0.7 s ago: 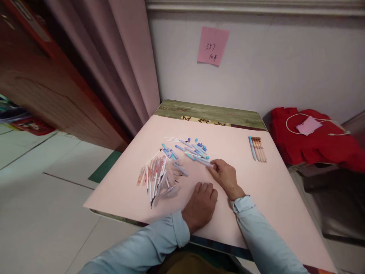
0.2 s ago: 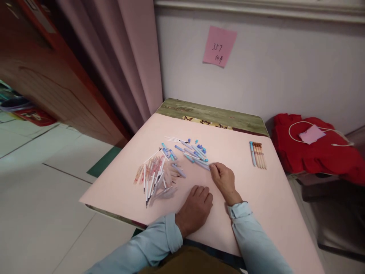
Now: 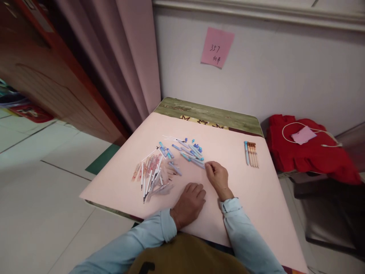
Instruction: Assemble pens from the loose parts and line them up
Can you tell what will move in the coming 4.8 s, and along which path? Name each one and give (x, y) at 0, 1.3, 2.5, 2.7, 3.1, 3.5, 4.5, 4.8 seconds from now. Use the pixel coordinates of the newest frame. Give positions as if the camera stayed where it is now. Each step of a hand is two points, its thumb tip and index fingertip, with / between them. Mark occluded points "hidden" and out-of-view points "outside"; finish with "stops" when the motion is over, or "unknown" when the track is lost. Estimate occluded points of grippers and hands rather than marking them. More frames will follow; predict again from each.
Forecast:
pale blue pen barrel: (198, 164) (215, 151) (215, 150) (217, 150) (211, 154) (210, 155) (204, 157) (205, 157)
white ink refill: hidden hidden hidden hidden (189, 151) (193, 152) (199, 146) (199, 146)
left hand: (203, 201)/(206, 196) (189, 168)/(191, 171) (181, 152)/(184, 154) (181, 150)/(184, 153) (180, 152)/(183, 152) (183, 152)/(186, 153) (201, 142)/(196, 144) (203, 141)/(196, 145)
right hand: (207, 164)/(205, 166) (219, 150)/(218, 149) (217, 153)/(215, 152) (218, 153)/(215, 151) (211, 156)/(209, 153) (212, 156)/(209, 154) (204, 162)/(202, 160) (205, 161)/(203, 158)

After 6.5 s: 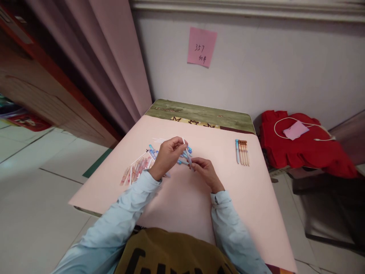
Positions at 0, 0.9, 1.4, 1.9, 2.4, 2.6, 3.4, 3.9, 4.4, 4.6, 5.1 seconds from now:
pale blue pen barrel: (189, 159) (206, 154) (204, 157) (206, 160) stops
short blue pen upper section: hidden hidden hidden hidden (147, 154) (147, 154) (150, 153) (152, 152) (181, 168) (187, 164) (183, 165)
left hand: (188, 146)/(187, 148) (190, 180)/(193, 179) (190, 186)/(194, 187) (189, 186)/(193, 187) (183, 188)/(186, 190) (174, 183)/(177, 182) (153, 159)/(151, 152) (154, 159)/(150, 153) (184, 179)/(185, 168) (181, 176)/(182, 166) (170, 167)/(171, 165)
right hand: (192, 164)/(187, 162) (206, 156)/(205, 155) (205, 160)/(206, 159) unknown

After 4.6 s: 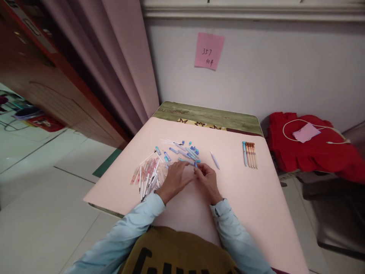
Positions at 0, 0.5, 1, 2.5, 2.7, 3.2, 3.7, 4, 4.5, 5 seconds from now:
short blue pen upper section: (195, 164) (192, 165) (189, 184) (186, 181) (188, 171) (188, 172) (185, 172) stops
left hand: (189, 177)/(190, 167) (179, 167)/(179, 165) (192, 184)/(193, 185) (188, 181)/(190, 181) (187, 169)/(189, 170) (188, 170)/(189, 171) (185, 171)/(188, 172) (185, 172)/(188, 175) stops
right hand: (196, 169)/(195, 166) (191, 171)/(191, 168) (200, 168)/(200, 169) (196, 167)/(195, 168) (203, 169)/(203, 169) (194, 176)/(191, 174) (189, 174)/(188, 174) (192, 160)/(191, 160) (186, 158)/(187, 159) (186, 158)/(187, 158)

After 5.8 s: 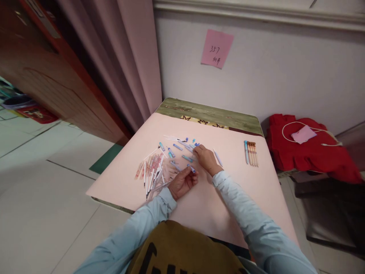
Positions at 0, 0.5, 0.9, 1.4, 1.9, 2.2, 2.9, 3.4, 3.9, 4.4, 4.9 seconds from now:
right hand: (195, 151)/(195, 152) (193, 153)/(193, 154) (200, 160)/(199, 160) (197, 171)/(195, 172) (194, 166)/(196, 166) (190, 152)/(190, 154) (185, 150)/(185, 151) (198, 163)/(200, 168) (198, 173)/(198, 177) (211, 161)/(210, 169) (229, 160)/(226, 158)

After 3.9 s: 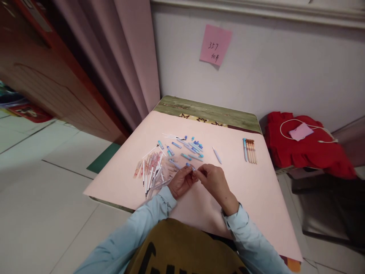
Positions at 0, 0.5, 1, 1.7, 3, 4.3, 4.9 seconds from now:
pale blue pen barrel: (217, 155) (217, 155) (216, 156) (216, 157) (205, 159) stops
short blue pen upper section: (190, 167) (191, 166) (191, 167) (192, 168) (190, 148) stops
left hand: (192, 167)/(193, 169) (190, 164)/(193, 166) (191, 166)/(193, 166) (191, 166)/(193, 167) (195, 149)/(196, 149) (198, 151)/(200, 152) (198, 151)/(198, 151)
right hand: (197, 171)/(197, 175) (210, 159)/(209, 166) (228, 157)/(225, 155) (220, 159)/(220, 159) (209, 161)/(208, 158) (209, 161)/(207, 162) (204, 162)/(208, 159)

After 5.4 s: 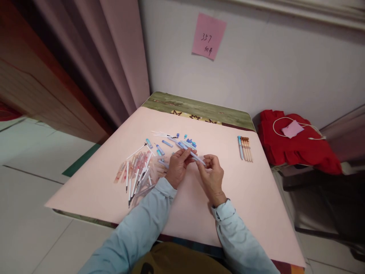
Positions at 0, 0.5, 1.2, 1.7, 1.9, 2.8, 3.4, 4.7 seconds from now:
pale blue pen barrel: (198, 159) (198, 160) (196, 159) (196, 160) (196, 161) (191, 180) (191, 181) (193, 175)
short blue pen upper section: (184, 147) (185, 148) (188, 147) (188, 148) (188, 148) (191, 160) (192, 159) (198, 161)
small blue pen end cap: hidden hidden hidden hidden hidden (193, 145) (198, 146) (201, 152)
left hand: (191, 150)/(192, 150) (193, 151)/(194, 152) (195, 152)/(196, 154) (194, 153)/(196, 155) (194, 153)/(196, 156) (195, 166)/(195, 165) (195, 166)/(195, 166) (199, 169)/(198, 170)
right hand: (200, 161)/(202, 160) (199, 162)/(200, 161) (200, 162)/(197, 166) (197, 164)/(194, 170) (197, 163)/(193, 171) (196, 146)/(197, 146) (198, 146)/(200, 146) (202, 153)/(199, 152)

